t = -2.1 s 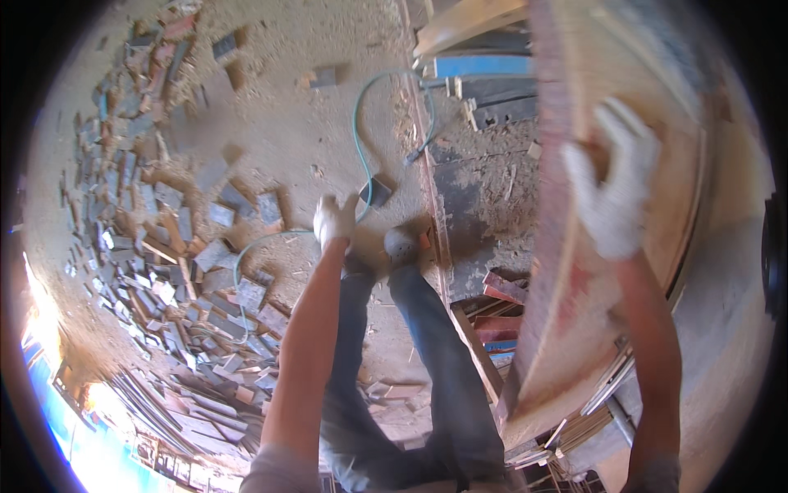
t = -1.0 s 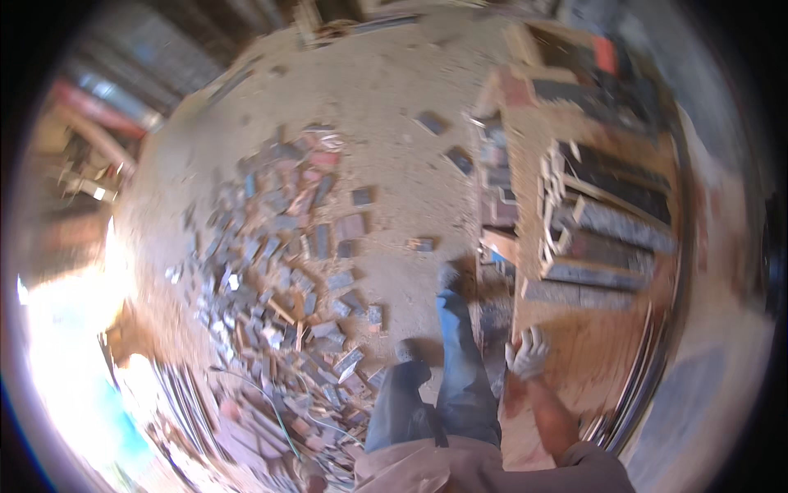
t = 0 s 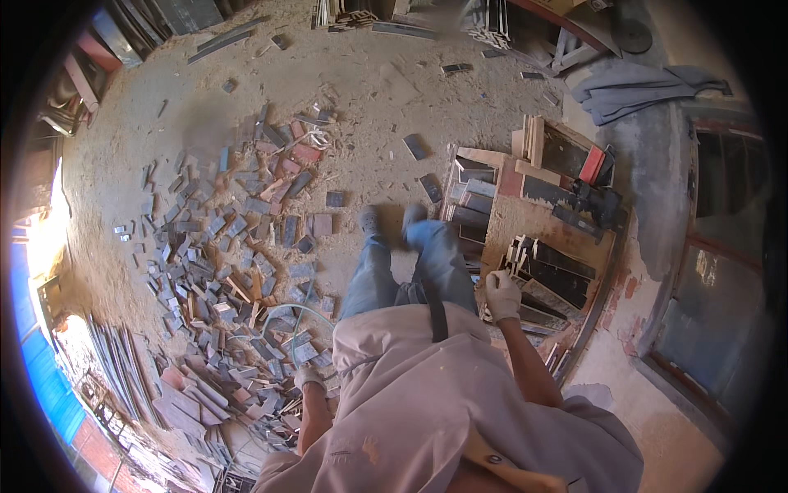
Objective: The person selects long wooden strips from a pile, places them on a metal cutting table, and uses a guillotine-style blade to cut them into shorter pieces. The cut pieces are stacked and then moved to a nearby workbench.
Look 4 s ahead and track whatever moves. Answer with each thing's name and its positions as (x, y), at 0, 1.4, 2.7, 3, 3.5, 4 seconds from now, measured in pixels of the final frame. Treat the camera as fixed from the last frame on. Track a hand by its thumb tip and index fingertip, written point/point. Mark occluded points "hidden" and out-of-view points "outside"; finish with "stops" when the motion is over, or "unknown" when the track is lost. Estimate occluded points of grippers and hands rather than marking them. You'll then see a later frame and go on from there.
green air hose: (291, 335) (320, 310) (338, 278) (331, 261) (296, 193) (283, 290)
left hand: (302, 358)/(307, 358) (329, 329)/(336, 332) (372, 272)/(378, 271) (370, 267)/(376, 261) (320, 203)/(300, 214) (394, 285)/(397, 288)
right hand: (491, 274)/(494, 272) (507, 254)/(508, 252) (442, 85)/(441, 85) (408, 94)/(407, 93) (215, 195)/(254, 224) (105, 287)/(118, 296)

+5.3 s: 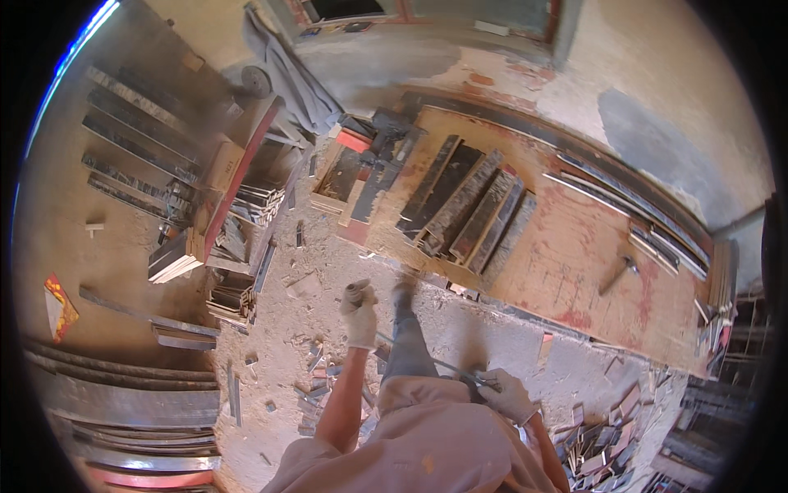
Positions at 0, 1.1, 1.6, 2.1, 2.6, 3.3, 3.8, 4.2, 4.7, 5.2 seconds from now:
green air hose: (431, 360) hidden hidden hidden hidden (619, 444) (611, 380) (544, 393) stops
black pneumatic nail gun: (384, 150) (396, 123) (481, 181) (648, 410) (666, 364) (656, 342) (646, 303) (647, 308) (656, 301) (656, 305)
claw hammer with wooden handle: (619, 272) (619, 272) (619, 272) (619, 272) (619, 272) (620, 278) (633, 289) (621, 307) (688, 310) (688, 310)
left hand: (367, 287)/(366, 281) (351, 256)/(342, 267) (449, 293)/(443, 292) (531, 396)/(527, 392) (559, 433)/(559, 425) (595, 305)/(583, 284) (589, 326)/(583, 321) (598, 341)/(595, 344) (443, 350)/(439, 354) (417, 394)/(421, 396)
right hand: (481, 388)/(482, 375) (395, 139)/(397, 142) (492, 206)/(483, 232) (625, 400)/(608, 408) (636, 364)/(630, 371) (639, 361)/(640, 362) (630, 305)/(641, 306) (587, 319)/(594, 312) (644, 290)/(643, 293) (534, 319)/(539, 312)

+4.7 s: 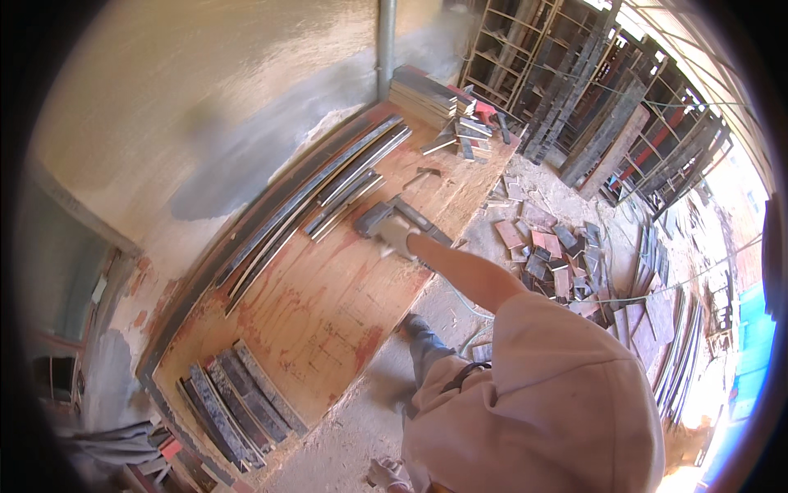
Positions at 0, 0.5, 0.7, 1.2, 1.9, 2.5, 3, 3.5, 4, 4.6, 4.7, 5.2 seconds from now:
bunch of red and black wood pieces: (170, 447) (170, 447) (170, 447) (170, 447) (173, 434) (188, 455) (213, 489) outside outside hidden hidden hidden
short black plywood piece: (161, 427) (161, 427) (161, 427) (161, 427) (161, 427) (161, 427) (171, 428) outside outside hidden hidden hidden
left hand: (366, 456)/(371, 457) (401, 487)/(407, 482) (400, 492)/(404, 488) outside outside (158, 435)/(154, 431) (168, 439)/(174, 438) outside/(185, 464) (237, 492)/(263, 489) (253, 470)/(260, 469) (242, 473)/(248, 471) (251, 476)/(258, 483)
right hand: (371, 245)/(375, 246) (353, 383)/(350, 373) (309, 403)/(299, 391) (197, 444)/(168, 419) (189, 431)/(168, 421) (197, 467)/(198, 452) (209, 489)/(223, 492) (213, 488)/(209, 486) outside outside outside outside

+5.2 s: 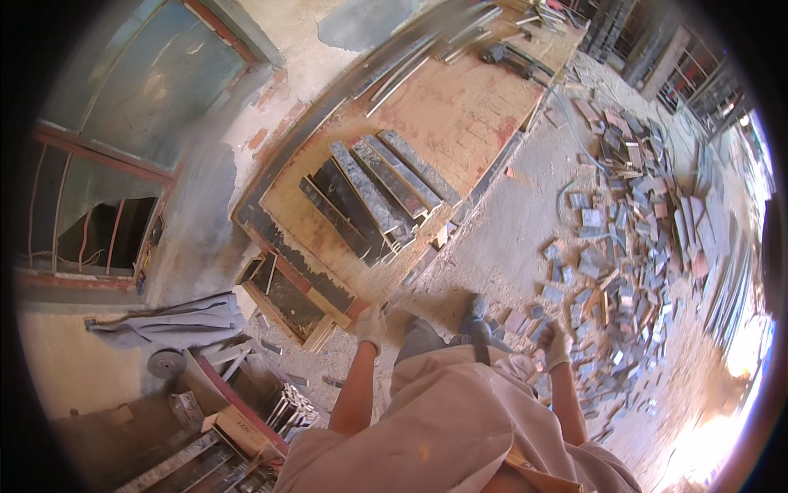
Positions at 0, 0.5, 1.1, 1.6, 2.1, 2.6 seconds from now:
left hand: (373, 303)/(380, 313) (414, 320)/(411, 319) (468, 373)/(469, 373) (501, 381)/(503, 380) (453, 449)/(452, 450) outside
right hand: (552, 320)/(549, 326) (564, 289)/(562, 286) (543, 230)/(541, 231) (466, 240)/(465, 240) (408, 328)/(408, 327) (363, 402)/(364, 400)

